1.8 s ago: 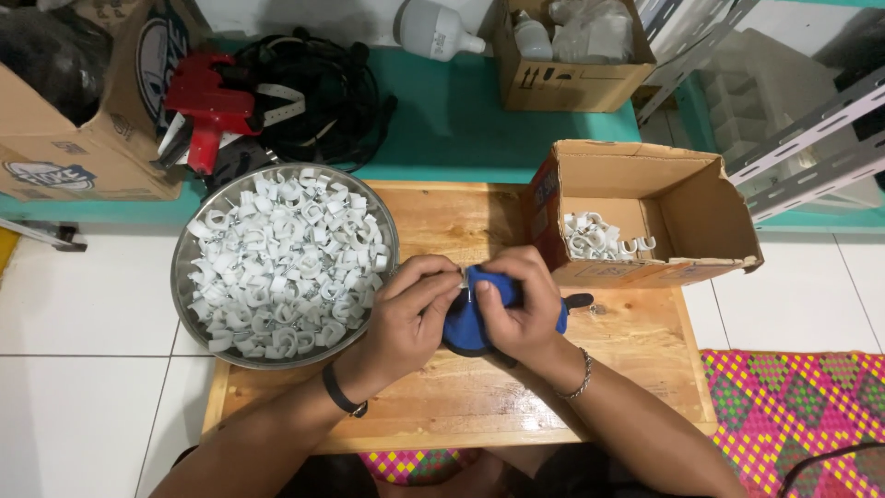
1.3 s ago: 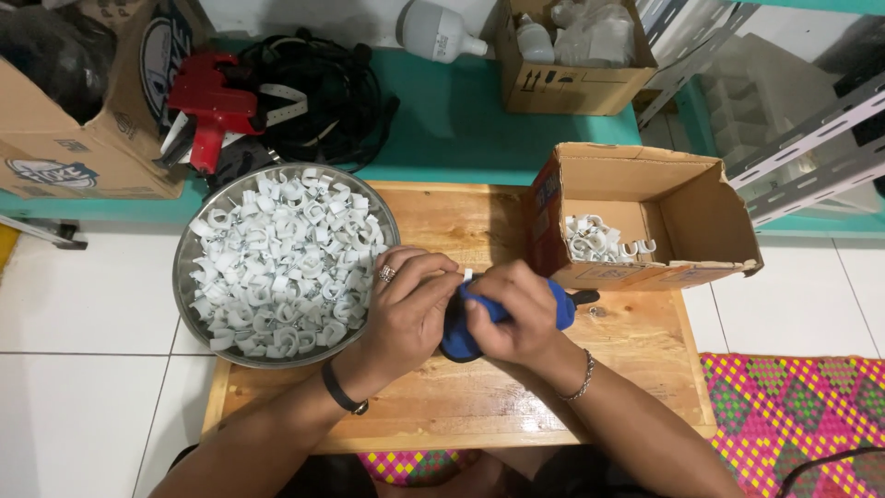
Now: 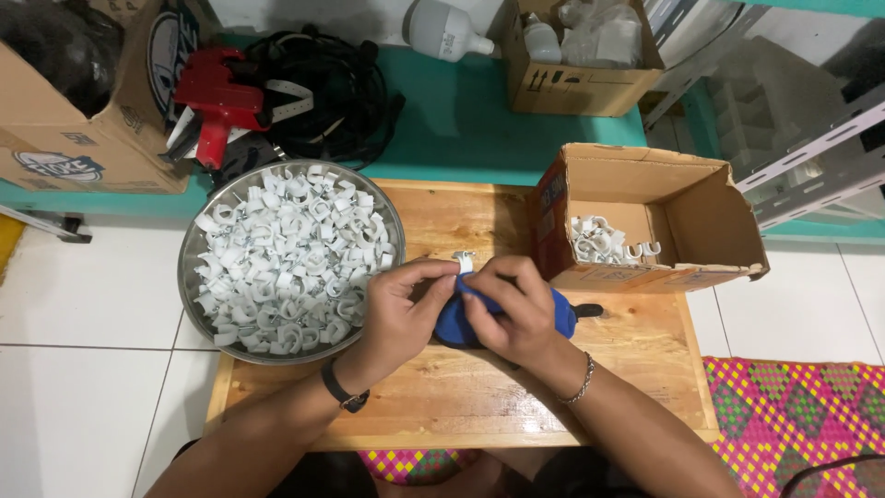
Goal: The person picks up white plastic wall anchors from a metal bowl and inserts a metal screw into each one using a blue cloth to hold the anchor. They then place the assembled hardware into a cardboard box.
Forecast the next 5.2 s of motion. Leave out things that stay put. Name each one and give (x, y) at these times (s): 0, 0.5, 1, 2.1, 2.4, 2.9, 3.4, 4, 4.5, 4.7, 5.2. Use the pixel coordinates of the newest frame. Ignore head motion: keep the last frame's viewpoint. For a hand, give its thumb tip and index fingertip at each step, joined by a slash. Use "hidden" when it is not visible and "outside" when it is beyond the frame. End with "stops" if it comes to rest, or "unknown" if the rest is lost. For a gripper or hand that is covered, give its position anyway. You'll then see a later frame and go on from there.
white plastic clip with nail: (463, 263) (466, 265) (460, 267) (465, 276) (464, 279) (464, 279) (465, 276) (465, 271) (470, 280) (471, 283) (462, 271)
right hand: (467, 290)/(466, 281) (485, 276)/(485, 266) (478, 275)/(476, 264) (473, 285)/(480, 281) (481, 280)/(486, 278) (474, 283)/(483, 282) (480, 280)/(483, 274) (473, 286)/(469, 276) (474, 288)/(474, 280) (492, 262)/(491, 258) (476, 278)/(480, 271)

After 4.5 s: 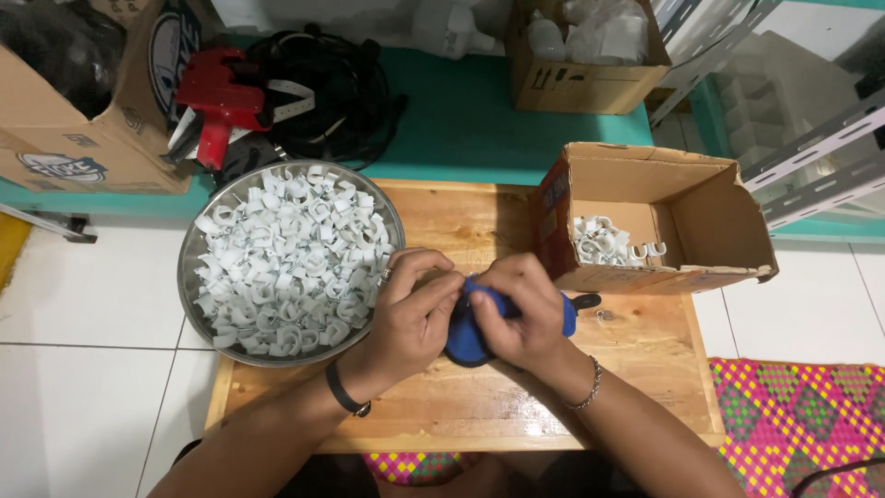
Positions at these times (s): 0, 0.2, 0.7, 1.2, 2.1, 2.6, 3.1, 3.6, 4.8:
blue and grey cloth: (491, 318) (494, 310) (489, 317) (492, 309) (498, 309) (493, 308) (490, 310) (563, 295) (445, 327)
white plastic clip with nail: (470, 282) (472, 285) (463, 273) (453, 262) (454, 267) (451, 266) (454, 262) (582, 214) hidden
left hand: (454, 282)/(465, 281) (459, 286)/(468, 285) (461, 284)/(463, 281) (447, 271)/(450, 272) (448, 269)/(454, 280) (448, 272)/(450, 282) (447, 263)/(454, 272) (576, 213)/(578, 216) (341, 267)/(357, 241)
right hand: (475, 291)/(475, 281) (494, 264)/(493, 260) (477, 279)/(481, 272) (463, 282)/(462, 282) (452, 290)/(455, 289) (461, 285)/(466, 283) (472, 286)/(479, 279) (604, 233)/(614, 230) (428, 266)/(430, 253)

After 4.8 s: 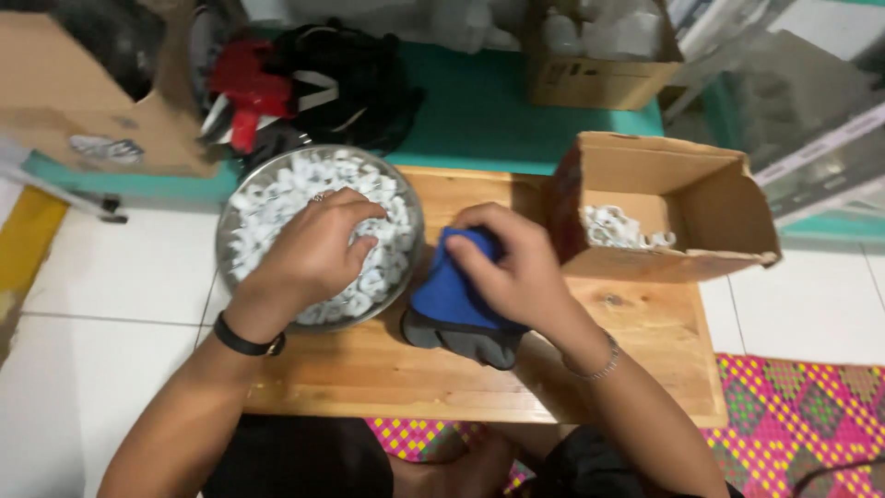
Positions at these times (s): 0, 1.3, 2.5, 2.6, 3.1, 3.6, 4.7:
blue and grey cloth: (463, 297) (423, 281) (507, 305) (510, 303) (508, 309) (517, 313) (526, 309)
white plastic clip with nail: hidden (381, 227) (480, 251) (487, 254) (485, 249) (489, 266) (494, 265)
left hand: (368, 239)/(383, 216) (374, 222)/(378, 224) (477, 258)/(486, 248) (484, 261)/(488, 255) (476, 263)/(486, 261) (488, 271)/(494, 270) (487, 273)/(493, 272)
right hand: (450, 238)/(452, 227) (390, 216)/(386, 203) (496, 254)/(484, 237) (508, 253)/(507, 234) (502, 272)/(480, 262) (508, 273)/(507, 260) (506, 282)/(501, 273)

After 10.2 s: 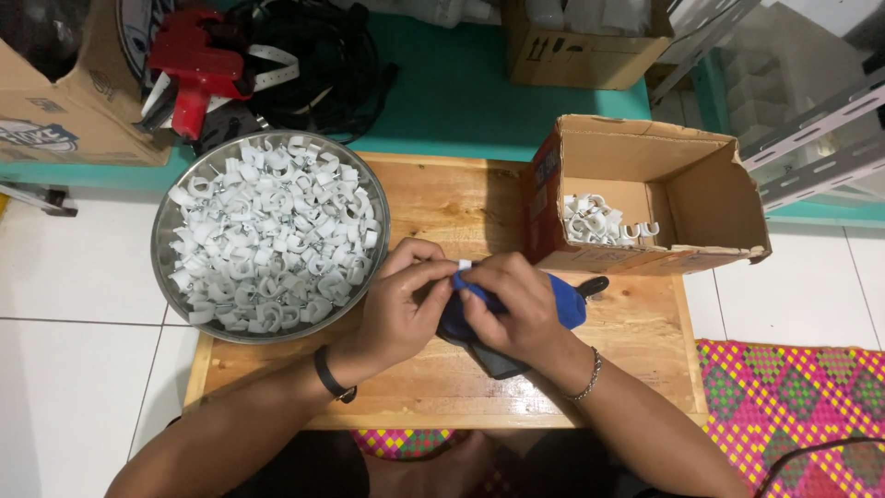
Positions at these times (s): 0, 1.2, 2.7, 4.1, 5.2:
right hand: (464, 288)/(464, 277) (480, 276)/(478, 265) (475, 277)/(475, 267) (472, 281)/(474, 270) (482, 272)/(477, 261)

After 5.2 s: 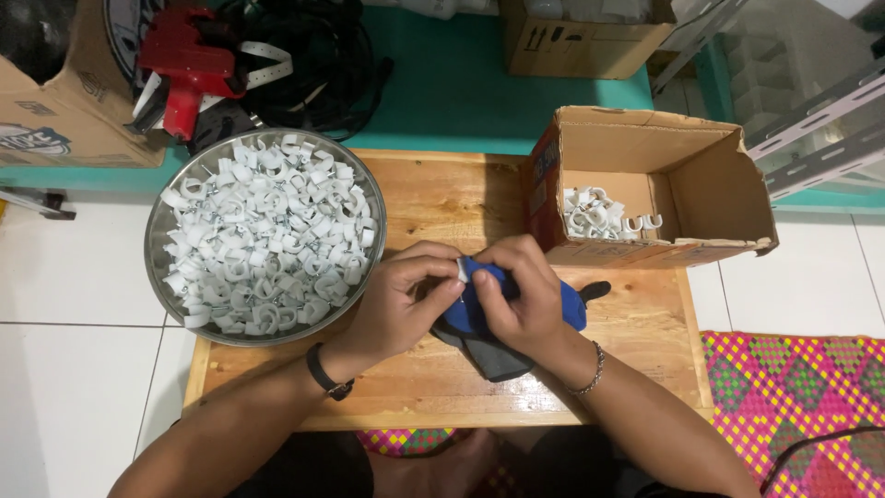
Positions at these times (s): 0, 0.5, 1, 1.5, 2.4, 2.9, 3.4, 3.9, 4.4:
left hand: (464, 278)/(467, 276) (460, 277)/(468, 274) (458, 279)/(472, 267) (461, 277)/(467, 262) (455, 269)/(461, 260) (454, 272)/(463, 263) (455, 271)/(462, 259) (450, 268)/(463, 260) (452, 274)/(466, 266)
right hand: (482, 270)/(477, 259) (467, 285)/(467, 273) (479, 269)/(477, 259) (478, 273)/(482, 261) (466, 279)/(469, 269) (472, 277)/(474, 268) (474, 264)/(474, 260) (494, 259)/(493, 254) (467, 284)/(469, 274)

